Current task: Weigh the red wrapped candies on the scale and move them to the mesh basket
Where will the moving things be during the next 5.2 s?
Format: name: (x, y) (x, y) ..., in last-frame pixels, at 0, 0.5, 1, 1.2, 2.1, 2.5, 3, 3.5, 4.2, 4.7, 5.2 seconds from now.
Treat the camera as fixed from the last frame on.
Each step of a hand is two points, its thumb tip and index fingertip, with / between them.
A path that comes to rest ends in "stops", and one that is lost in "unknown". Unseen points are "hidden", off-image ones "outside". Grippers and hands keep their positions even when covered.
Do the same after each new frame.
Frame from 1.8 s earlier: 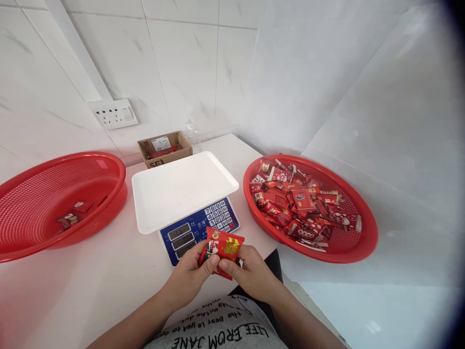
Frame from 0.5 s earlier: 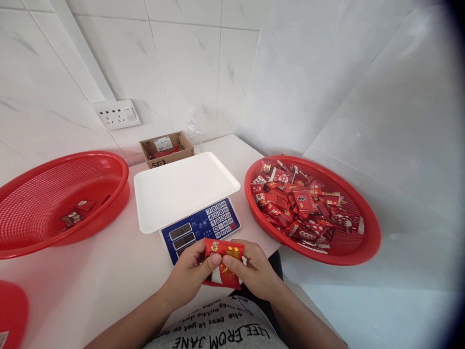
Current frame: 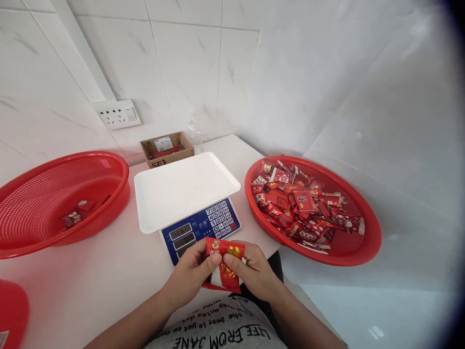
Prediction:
large red packet with wedding couple picture: (225, 263) (225, 256) (216, 245) (214, 242) (214, 243) (219, 250) (215, 250) (180, 190) (189, 191) (177, 184) (177, 184)
left hand: (223, 251)/(228, 250) (226, 256)/(230, 246) (220, 247)/(223, 241) (217, 242)/(222, 237) (214, 243)/(224, 239) (220, 248)/(227, 243) (215, 247)/(219, 246) (179, 184)/(179, 191) (197, 196)/(197, 179) (206, 232)/(213, 221) (232, 281)/(235, 288)
right hand: (223, 254)/(224, 270) (228, 240)/(228, 255) (227, 249)/(221, 251) (219, 252)/(218, 261) (219, 253)/(220, 265) (222, 246)/(214, 252) (220, 252)/(209, 251) (225, 250)/(219, 254) (225, 252)/(219, 257) (293, 230)/(283, 222) (285, 222)/(283, 215)

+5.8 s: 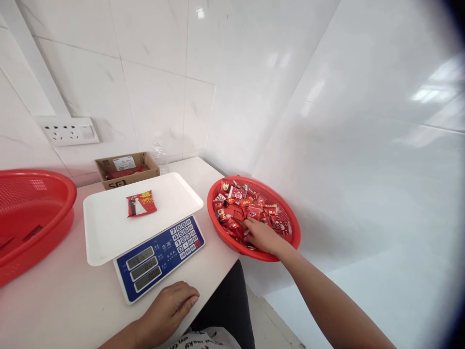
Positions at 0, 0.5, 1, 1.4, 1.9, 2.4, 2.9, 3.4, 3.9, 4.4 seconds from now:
small orange-red candy with yellow lettering: hidden (243, 210) (169, 248) (141, 238) (138, 228) (135, 219) stops
dark red candy with checkered ends: hidden hidden (185, 262) (190, 265) (194, 253) (177, 247) (177, 240) (154, 220) (158, 216) (158, 216)
left hand: (197, 295)/(201, 305) (197, 288)/(202, 288) (173, 249)/(176, 247) (149, 233)/(151, 233) (155, 234)/(152, 235) (179, 251)/(172, 271) (172, 247)/(175, 242) (151, 225)/(155, 223) (151, 223)/(153, 214) (166, 230)/(168, 227)
right hand: (241, 234)/(240, 227) (249, 209)/(248, 212) (172, 247)/(177, 249) (178, 251)/(180, 248) (187, 235)/(189, 236) (180, 239)/(182, 246) (180, 243)/(179, 249) (182, 250)/(177, 242) (183, 253)/(176, 247) (232, 228)/(226, 222)

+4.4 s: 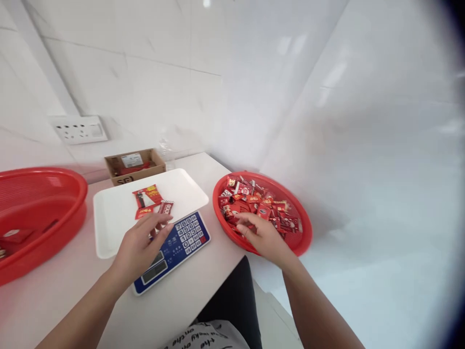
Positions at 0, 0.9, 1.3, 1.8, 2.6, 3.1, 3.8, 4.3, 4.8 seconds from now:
red packet with white cartoon face: hidden hidden (264, 224) (202, 250) (124, 210) (137, 227) hidden hidden (139, 225)
red packet with white dots: hidden hidden hidden (190, 228) (181, 198) (179, 205) (165, 222) (141, 219) (171, 200)
small orange-red candy with yellow lettering: hidden hidden (265, 207) (207, 229) (197, 196) (194, 202) (181, 217) (188, 215) (190, 205)
left hand: (172, 226)/(173, 222) (203, 292)/(206, 298) (203, 290)/(206, 297) (191, 250)/(195, 227) (125, 209)/(128, 196) (145, 231)/(146, 228) (152, 228)/(158, 222) (131, 216)/(134, 225) (123, 213)/(127, 214)
right hand: (239, 225)/(233, 218) (253, 231)/(253, 225) (260, 209)/(261, 206) (204, 232)/(207, 222) (190, 196)/(197, 194) (187, 203)/(194, 200) (174, 218)/(178, 212) (179, 216)/(188, 208) (179, 205)/(179, 206)

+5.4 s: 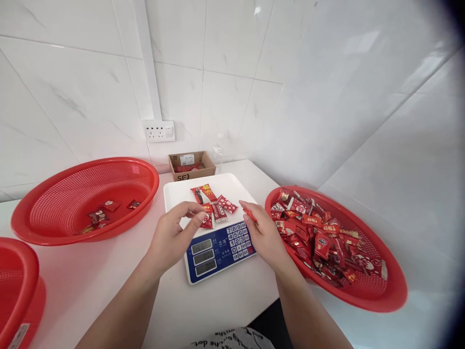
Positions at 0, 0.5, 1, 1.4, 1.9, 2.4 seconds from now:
small orange-red candy with yellow lettering: (248, 212) outside outside (249, 341) (204, 202) (260, 272)
left hand: (205, 213)/(205, 216) outside outside outside (205, 203)/(202, 212) (263, 276)/(252, 281)
right hand: (246, 214)/(238, 203) outside/(223, 309) outside (248, 348)/outside (262, 300)/(244, 298) (261, 280)/(252, 268)

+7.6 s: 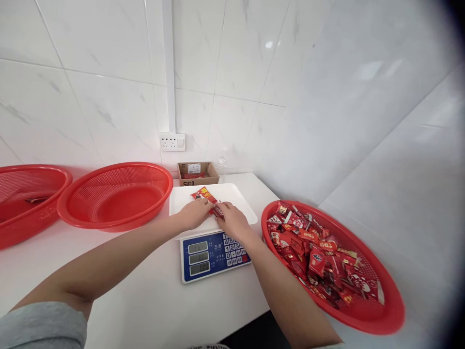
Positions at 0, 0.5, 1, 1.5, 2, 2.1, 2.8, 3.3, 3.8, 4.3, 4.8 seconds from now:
large red packet with wedding couple picture: (204, 196) (185, 195) (186, 196) (193, 193) (145, 202) stops
small orange-red candy with yellow lettering: (186, 199) (170, 188) (140, 193) (110, 197) stops
dark red candy with checkered ends: (219, 210) (223, 209) (228, 208) (228, 209) (223, 207) (219, 206) (158, 181) (143, 206) stops
red packet with white dots: hidden hidden hidden hidden hidden hidden (222, 204) (212, 209) (235, 232) (228, 223) (227, 221)
left hand: (213, 217)/(214, 209) (177, 191)/(176, 187) (179, 195)/(180, 188) (198, 200)/(199, 193) (184, 195)/(183, 189) (196, 200)/(196, 193) (163, 187)/(158, 170) (216, 203)/(211, 214) (225, 213)/(223, 235) (223, 211)/(229, 208) (227, 215)/(227, 203)

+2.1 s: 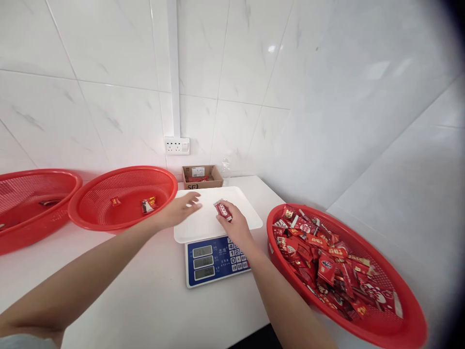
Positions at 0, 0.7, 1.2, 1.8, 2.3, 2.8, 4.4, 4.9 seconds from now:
dark red candy with checkered ends: (223, 210) (163, 185) (149, 211) (149, 211) (149, 211) (149, 211) hidden hidden
red packet with white dots: hidden (226, 208) (216, 214) (240, 237) (232, 228) (232, 225) hidden hidden
left hand: (200, 204)/(200, 197) (168, 191)/(163, 175) (220, 207)/(215, 218) (229, 219)/(228, 240) (228, 216)/(233, 213) (231, 220)/(231, 208) unknown
right hand: (219, 215)/(217, 201) (223, 212)/(224, 197) (214, 220)/(223, 196) (245, 235)/(246, 267) (241, 218)/(229, 225) (238, 222)/(236, 237) (297, 272)/(284, 239) (299, 262)/(288, 234)

